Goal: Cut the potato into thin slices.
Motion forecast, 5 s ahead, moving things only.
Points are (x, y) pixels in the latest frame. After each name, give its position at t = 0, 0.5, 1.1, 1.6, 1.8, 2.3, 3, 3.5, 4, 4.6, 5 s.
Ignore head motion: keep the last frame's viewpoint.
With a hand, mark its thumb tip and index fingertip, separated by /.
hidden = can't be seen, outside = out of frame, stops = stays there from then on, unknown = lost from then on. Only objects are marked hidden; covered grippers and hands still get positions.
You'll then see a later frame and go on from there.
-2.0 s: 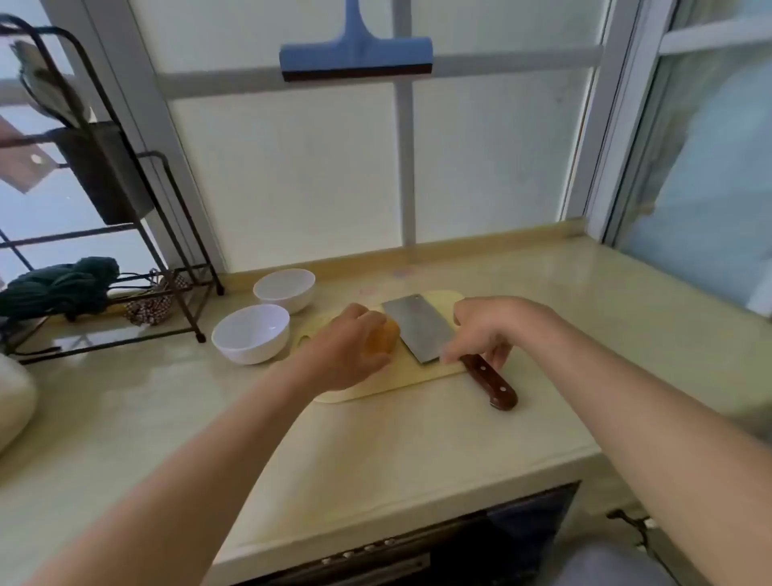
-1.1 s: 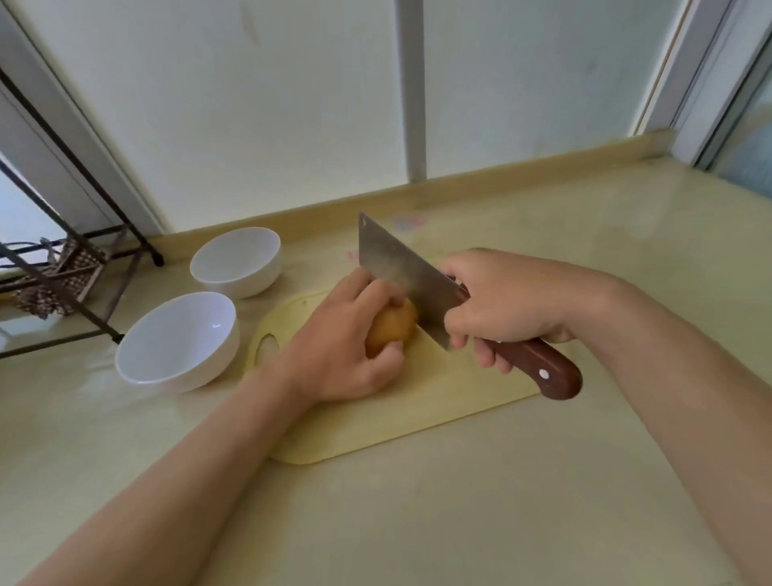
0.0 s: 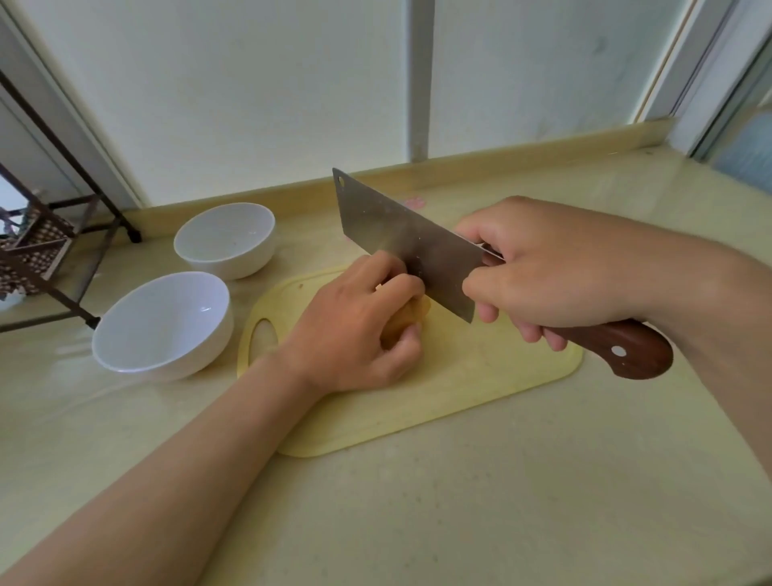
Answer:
cleaver with wooden handle: (449, 266) (455, 266) (460, 283) (427, 278) (436, 267) (440, 263) (422, 286) (441, 278) (441, 269) (441, 273) (428, 297)
potato: (403, 317) (404, 314) (402, 310) (393, 315) (396, 314) (396, 312) (397, 311) (394, 310) stops
left hand: (414, 325)/(416, 294) (411, 321)/(413, 293) (410, 314)/(410, 288) (410, 320)/(409, 293) (410, 316)/(410, 292) (412, 308)/(406, 288) (412, 310)/(406, 289) (409, 313)/(402, 290) (407, 308)/(399, 287) (400, 303)/(401, 288) (402, 304)/(400, 288)
right hand: (480, 276)/(476, 288) (488, 276)/(483, 284) (486, 281)/(504, 301) (456, 277)/(458, 291) (470, 264)/(474, 281) (481, 261)/(480, 278) (448, 291)/(448, 307) (476, 281)/(473, 297) (481, 271)/(479, 289) (477, 274)/(480, 292) (453, 301)/(457, 316)

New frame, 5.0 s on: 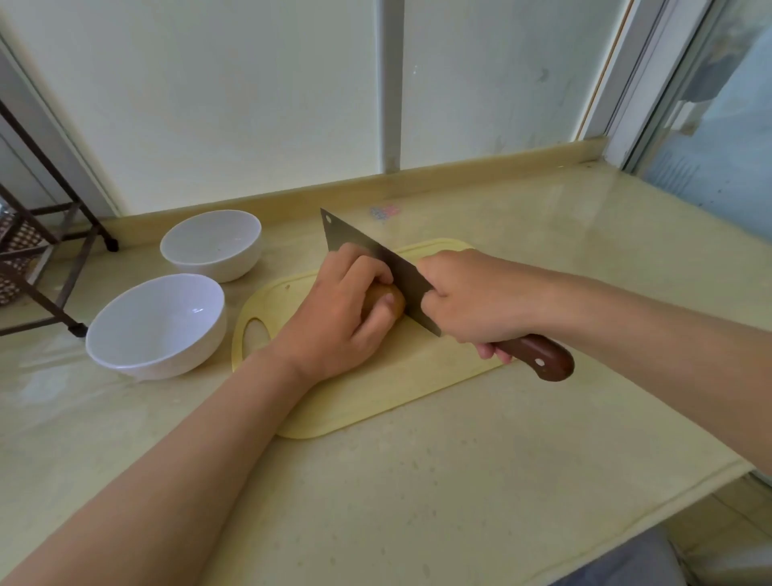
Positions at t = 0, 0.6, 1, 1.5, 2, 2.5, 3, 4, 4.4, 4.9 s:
cleaver with wooden handle: (413, 288) (426, 277) (422, 264) (421, 262) (428, 268) (399, 283) (418, 268) (421, 270) (415, 269) (405, 292)
potato: (380, 300) (376, 309) (373, 310) (374, 310) (373, 310) (371, 309) (372, 315) (372, 315) (371, 313) (367, 310)
left hand: (390, 295)/(386, 281) (387, 310)/(396, 284) (389, 311)/(393, 288) (388, 312)/(389, 292) (387, 310)/(389, 289) (389, 313)/(388, 290) (380, 324)/(387, 296) (384, 321)/(391, 295) stops
right hand: (435, 290)/(439, 303) (455, 281)/(443, 290) (454, 265)/(443, 275) (453, 260)/(443, 264) (465, 271)/(459, 284) (432, 294)/(424, 301) (455, 272)/(443, 283) (462, 263)/(447, 263) (459, 264)/(443, 264) (437, 299)/(430, 310)

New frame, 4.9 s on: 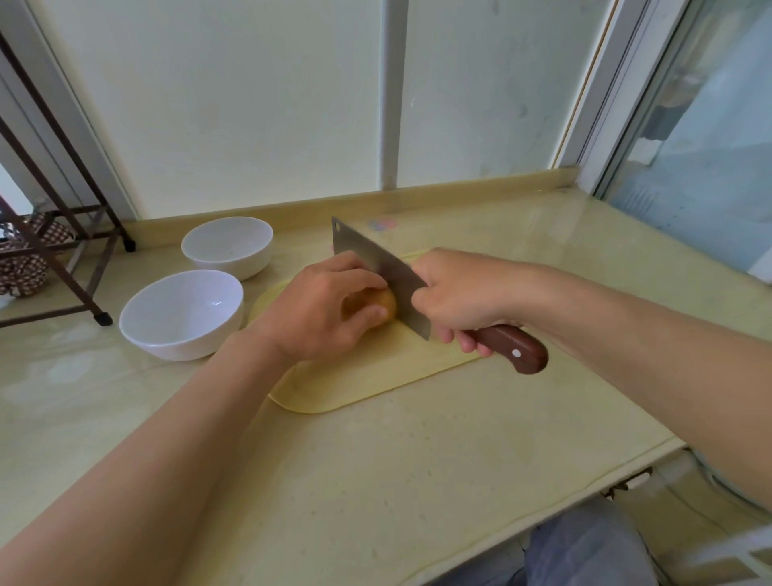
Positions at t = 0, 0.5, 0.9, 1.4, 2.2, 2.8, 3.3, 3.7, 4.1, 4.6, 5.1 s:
cleaver with wooden handle: (404, 288) (400, 288) (405, 278) (409, 258) (415, 262) (408, 261) (396, 295) (400, 293) (412, 266) stops
left hand: (385, 309)/(385, 286) (380, 323)/(388, 287) (381, 319)/(387, 288) (380, 319)/(382, 286) (381, 321)/(382, 289) (377, 318)/(380, 286) (379, 322)/(385, 288) (372, 320)/(381, 285) stops
right hand: (432, 294)/(425, 304) (428, 295)/(413, 297) (430, 278)/(376, 216) (438, 255)/(382, 185) (443, 256)/(386, 186) (436, 257)/(376, 192) (416, 299)/(367, 237) (418, 298)/(374, 234) (442, 266)/(389, 196) (443, 260)/(383, 188) (439, 266)/(379, 196)

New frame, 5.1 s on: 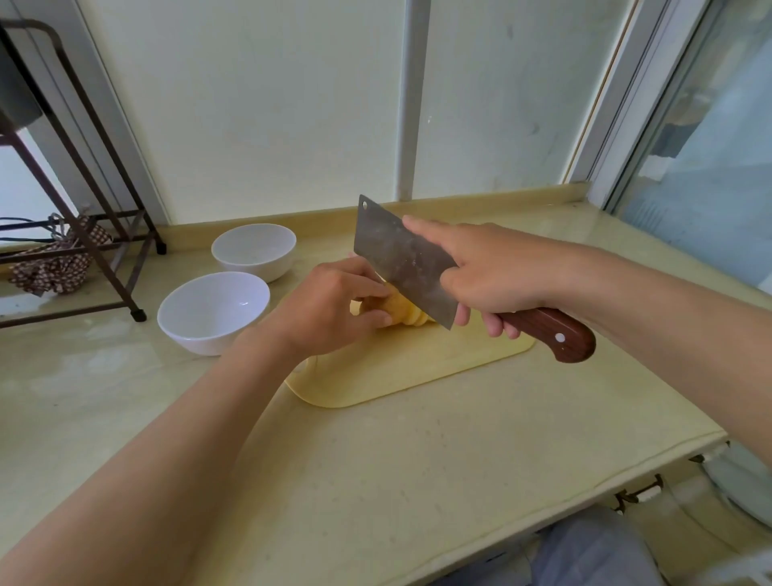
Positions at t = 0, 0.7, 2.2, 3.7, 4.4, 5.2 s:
cleaver with wooden handle: (428, 272) (398, 288) (425, 276) (415, 264) (426, 281) (388, 287)
right hand: (456, 272)/(401, 206) (416, 298)/(375, 237) (454, 274)/(396, 205) (446, 262)/(389, 198) (456, 274)/(402, 208) (412, 297)/(370, 238)

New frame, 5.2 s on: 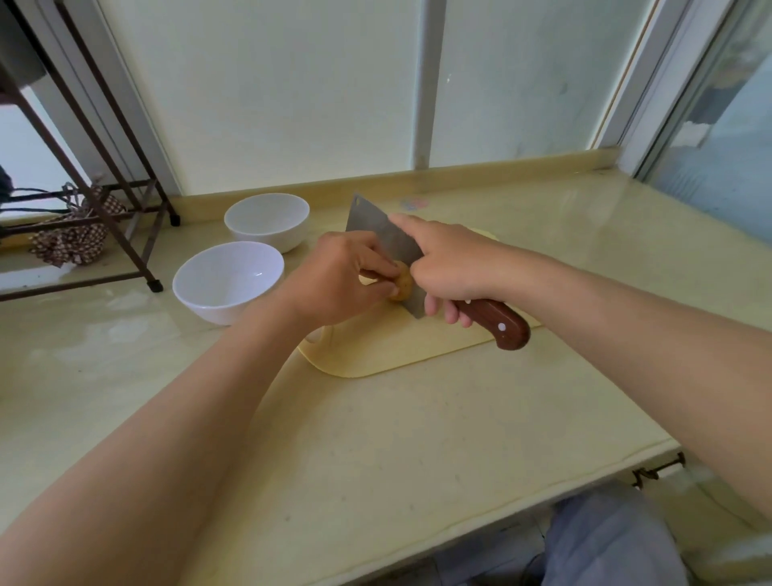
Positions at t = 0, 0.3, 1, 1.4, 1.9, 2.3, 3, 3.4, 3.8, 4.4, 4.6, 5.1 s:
cleaver with wooden handle: (405, 256) (426, 240) (426, 241) (435, 250) (403, 265) (403, 248) (414, 232) (414, 241) (405, 242) (381, 248) (378, 257) (408, 270)
potato: (399, 282) (401, 283) (402, 283) (404, 286) (396, 286) (396, 285) (401, 285) (402, 287) (398, 288) (383, 287) stops
left hand: (395, 288)/(404, 274) (388, 291)/(403, 274) (384, 288)/(393, 278) (384, 289)/(394, 281) (385, 288)/(396, 278) (382, 285)/(389, 280) (383, 285)/(385, 282) (383, 288)/(389, 284) (379, 287)/(388, 285) (372, 288)/(375, 285) (372, 289)/(377, 288) (367, 279)/(373, 276)
right hand: (430, 266)/(386, 205) (456, 237)/(408, 176) (460, 237)/(403, 171) (463, 244)/(411, 178) (426, 276)/(385, 212) (431, 253)/(385, 189) (442, 232)/(394, 163) (441, 241)/(391, 172) (432, 244)/(381, 175) (411, 251)/(357, 188) (405, 269)/(359, 205) (436, 267)/(386, 206)

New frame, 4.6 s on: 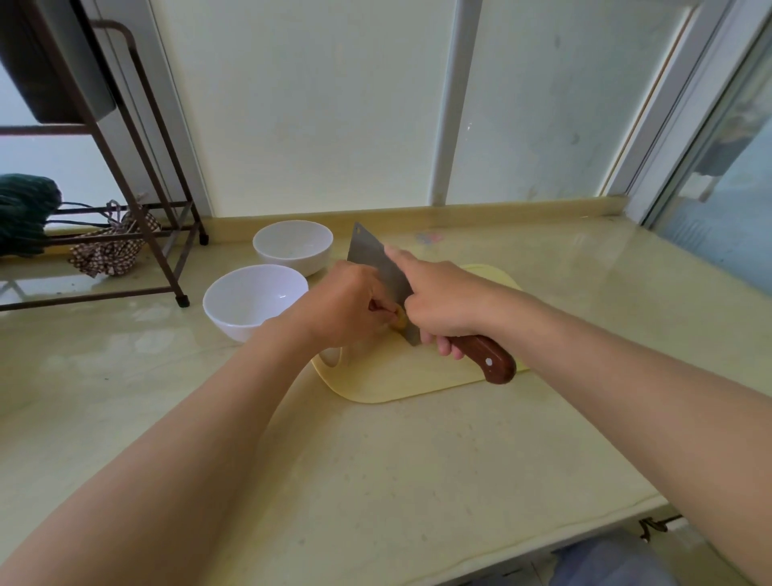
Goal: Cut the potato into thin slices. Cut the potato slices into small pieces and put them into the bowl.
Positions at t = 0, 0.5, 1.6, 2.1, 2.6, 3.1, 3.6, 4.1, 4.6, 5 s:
cleaver with wooden handle: (398, 288) (427, 302) (536, 250) (572, 290) (569, 304) (578, 312) (530, 289) (592, 267) (596, 287) (593, 295)
potato: (398, 318) (396, 312) hidden (449, 304) stops
small stack of potato slices: hidden hidden (496, 317) (529, 330) (532, 329) (534, 329) (533, 332) (528, 327) (531, 332) (533, 332)
left hand: (389, 318)/(395, 317) (385, 308)/(392, 306) (492, 326)/(499, 313) (523, 340)/(513, 347) (532, 335)/(517, 344) (530, 331)/(523, 338) (525, 336)/(524, 341) (506, 325)/(528, 311) (526, 329)/(513, 335) (520, 331)/(524, 328)
right hand: (424, 301)/(383, 238) (454, 301)/(408, 241) (554, 260)/(540, 202) (601, 297)/(568, 233) (600, 306)/(551, 240) (611, 316)/(554, 249) (558, 297)/(519, 236) (619, 275)/(591, 211) (627, 298)/(593, 231) (621, 302)/(586, 232)

